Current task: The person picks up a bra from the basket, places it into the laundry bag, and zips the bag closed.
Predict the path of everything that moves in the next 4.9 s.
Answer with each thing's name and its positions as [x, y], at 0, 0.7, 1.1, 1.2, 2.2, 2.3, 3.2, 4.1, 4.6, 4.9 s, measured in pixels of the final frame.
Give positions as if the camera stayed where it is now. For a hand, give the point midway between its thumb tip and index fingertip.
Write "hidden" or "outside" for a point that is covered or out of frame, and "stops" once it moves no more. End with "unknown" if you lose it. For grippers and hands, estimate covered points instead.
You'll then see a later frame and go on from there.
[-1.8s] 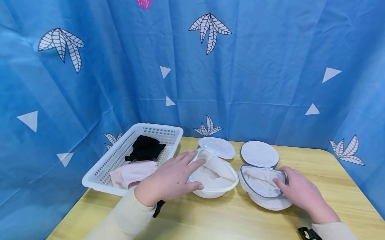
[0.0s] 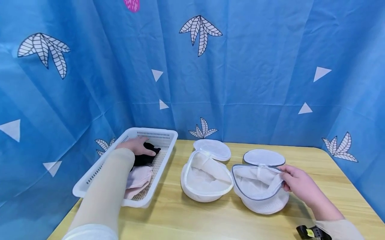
black bra: [145, 154] [147, 151] [147, 150] [148, 150] [193, 132] [201, 136] [258, 160] [268, 180] [271, 180] [259, 186]
right hand: [276, 172] [275, 172] [273, 172] [273, 173] [271, 173] [271, 173] [270, 172] [278, 164] stops

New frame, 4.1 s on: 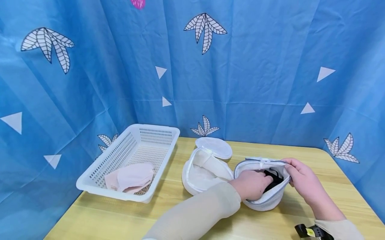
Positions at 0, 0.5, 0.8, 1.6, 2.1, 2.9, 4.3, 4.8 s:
black bra: [272, 179] [276, 179] [265, 187] stops
left hand: [266, 186] [273, 185] [266, 172] [244, 162] [242, 156] [242, 159] [245, 155] [249, 157]

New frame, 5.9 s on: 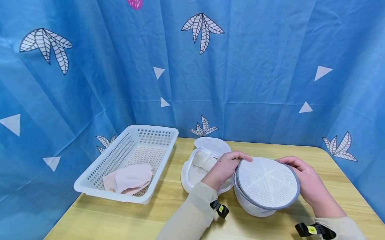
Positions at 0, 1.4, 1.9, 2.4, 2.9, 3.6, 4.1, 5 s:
white mesh laundry bag with gray zipper: [265, 187] [264, 200] [264, 204] [265, 199] [268, 183] [275, 192] [274, 198] [271, 200]
left hand: [244, 161] [265, 170] [267, 174] [264, 173] [255, 158] [267, 164] [268, 169] [265, 170]
right hand: [278, 163] [267, 171] [268, 174] [273, 168] [288, 159] [285, 159] [278, 162] [277, 166]

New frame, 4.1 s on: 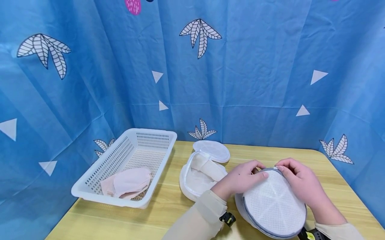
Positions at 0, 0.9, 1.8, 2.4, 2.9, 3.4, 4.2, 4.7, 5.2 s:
white mesh laundry bag with gray zipper: [272, 202] [269, 204] [275, 204] [275, 208] [273, 210] [270, 198] [279, 204] [278, 206] [276, 210]
left hand: [266, 173] [263, 174] [270, 175] [271, 178] [269, 183] [263, 171] [273, 174] [274, 177] [272, 184]
right hand: [276, 166] [275, 170] [281, 167] [274, 171] [271, 174] [281, 167] [282, 167] [279, 169] [274, 174]

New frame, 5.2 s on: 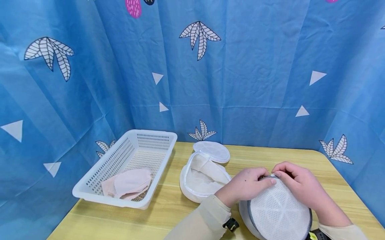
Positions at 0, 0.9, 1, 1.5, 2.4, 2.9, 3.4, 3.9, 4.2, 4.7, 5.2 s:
white mesh laundry bag with gray zipper: [276, 209] [269, 194] [269, 193] [275, 197] [276, 203] [274, 207] [273, 209] [271, 208] [268, 196] [273, 200] [273, 203]
left hand: [272, 183] [262, 170] [260, 168] [265, 174] [273, 179] [270, 183] [267, 184] [265, 180] [258, 169] [265, 172] [268, 174]
right hand: [273, 173] [284, 165] [285, 163] [286, 162] [279, 166] [273, 171] [269, 174] [273, 172] [281, 165] [282, 164] [278, 167]

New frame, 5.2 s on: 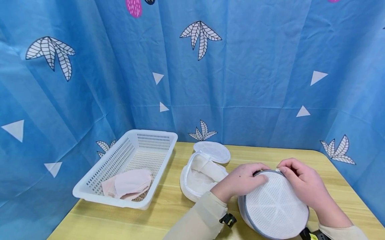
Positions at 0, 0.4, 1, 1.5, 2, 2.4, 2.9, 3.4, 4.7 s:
left hand: [270, 174] [269, 177] [268, 182] [267, 181] [263, 172] [268, 173] [269, 183] [270, 183] [266, 175]
right hand: [279, 168] [276, 171] [272, 174] [272, 175] [278, 168] [277, 169] [273, 173] [271, 175] [279, 167]

